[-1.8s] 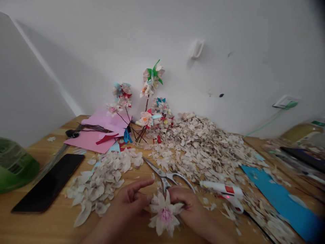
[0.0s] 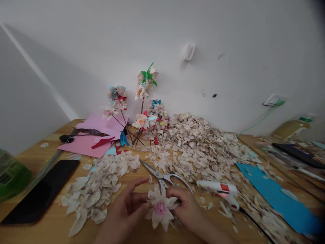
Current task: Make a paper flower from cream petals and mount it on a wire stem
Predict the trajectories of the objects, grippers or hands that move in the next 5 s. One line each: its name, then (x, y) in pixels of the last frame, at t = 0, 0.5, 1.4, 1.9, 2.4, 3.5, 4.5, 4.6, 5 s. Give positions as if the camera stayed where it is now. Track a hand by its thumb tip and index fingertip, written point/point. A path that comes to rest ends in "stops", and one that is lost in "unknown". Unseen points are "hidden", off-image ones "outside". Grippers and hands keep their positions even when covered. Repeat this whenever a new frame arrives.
cream paper flower with pink center: (161, 208) (161, 205) (165, 205) (159, 211) (157, 211) (160, 226) (164, 221) (164, 222) (163, 215)
left hand: (150, 201)/(149, 180) (149, 199)/(145, 175) (139, 189)/(135, 174) (140, 213)/(144, 186) (147, 206)/(150, 186) (138, 229)/(159, 198) (152, 224)/(155, 184) (152, 225)/(154, 184) (154, 219)/(148, 178)
right hand: (167, 203)/(165, 208) (168, 201)/(167, 206) (172, 198)/(169, 206) (171, 211)/(164, 214) (166, 215)/(163, 218) (167, 222)/(165, 226) (173, 212)/(165, 216) (173, 212)/(164, 216) (170, 209)/(163, 213)

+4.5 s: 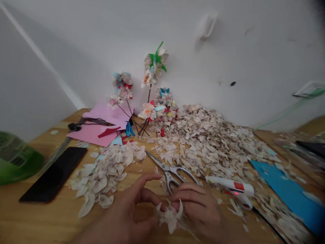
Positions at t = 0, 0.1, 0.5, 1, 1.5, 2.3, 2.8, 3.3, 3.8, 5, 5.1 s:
cream paper flower with pink center: (171, 216) (171, 217) (170, 209) (169, 207) (166, 206) (166, 205) (165, 203) (164, 203) (164, 205) (164, 172) (164, 158)
left hand: (157, 217)/(162, 177) (158, 218)/(160, 176) (160, 212)/(154, 170) (161, 205)/(147, 166) (161, 202)/(141, 164) (155, 194)/(139, 160) (153, 188)/(139, 160) (153, 183)/(141, 161) (150, 181)/(139, 161) (135, 161)/(131, 160) (128, 158)/(123, 156)
right hand: (181, 208)/(172, 210) (182, 209)/(171, 210) (178, 205)/(170, 207) (175, 199)/(169, 205) (170, 199)/(170, 205) (170, 204)/(170, 205) (169, 196)/(170, 202) (169, 196)/(171, 204) (169, 197)/(170, 207) (159, 166)/(161, 170) (158, 160)/(160, 162)

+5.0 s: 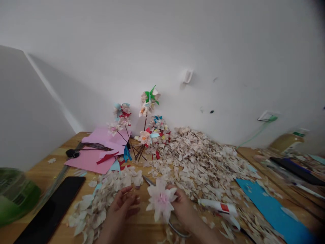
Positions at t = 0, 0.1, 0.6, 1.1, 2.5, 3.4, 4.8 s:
cream paper flower with pink center: (162, 199) (161, 185) (153, 167) (145, 175) (90, 156) (121, 165) (152, 189)
silver scissors: (163, 204) (163, 204) (163, 204) (163, 204) (163, 204) (163, 204) (176, 172)
left hand: (136, 190)/(131, 188) (129, 187)/(124, 184) (147, 193)/(141, 177) (144, 180)/(143, 177) (96, 160)/(97, 155) (124, 169)/(121, 168) (156, 190)/(149, 188)
right hand: (157, 194)/(159, 197) (157, 189)/(158, 190) (149, 177)/(151, 173) (143, 185)/(143, 181) (159, 167)/(160, 173) (170, 165)/(165, 151) (162, 181)/(160, 186)

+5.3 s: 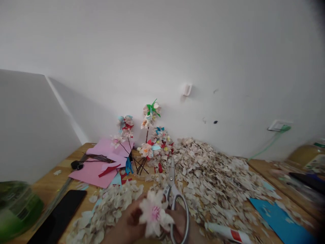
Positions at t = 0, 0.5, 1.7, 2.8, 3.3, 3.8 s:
cream paper flower with pink center: (155, 213) (153, 210) (156, 205) (145, 204) (145, 206) (145, 208)
silver scissors: (173, 190) hidden hidden (163, 200) (165, 198) (168, 198)
left hand: (153, 228)/(152, 209) (149, 209)/(149, 203) (153, 208)/(153, 203) (154, 206)/(151, 192) (155, 211)/(149, 202) (154, 210)/(147, 199)

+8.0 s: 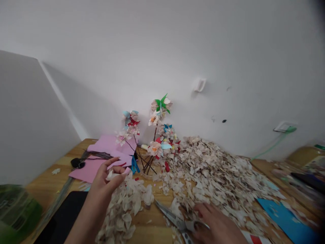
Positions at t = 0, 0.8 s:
silver scissors: (181, 224) (156, 213)
right hand: (198, 219)/(190, 208) (138, 160)/(140, 155)

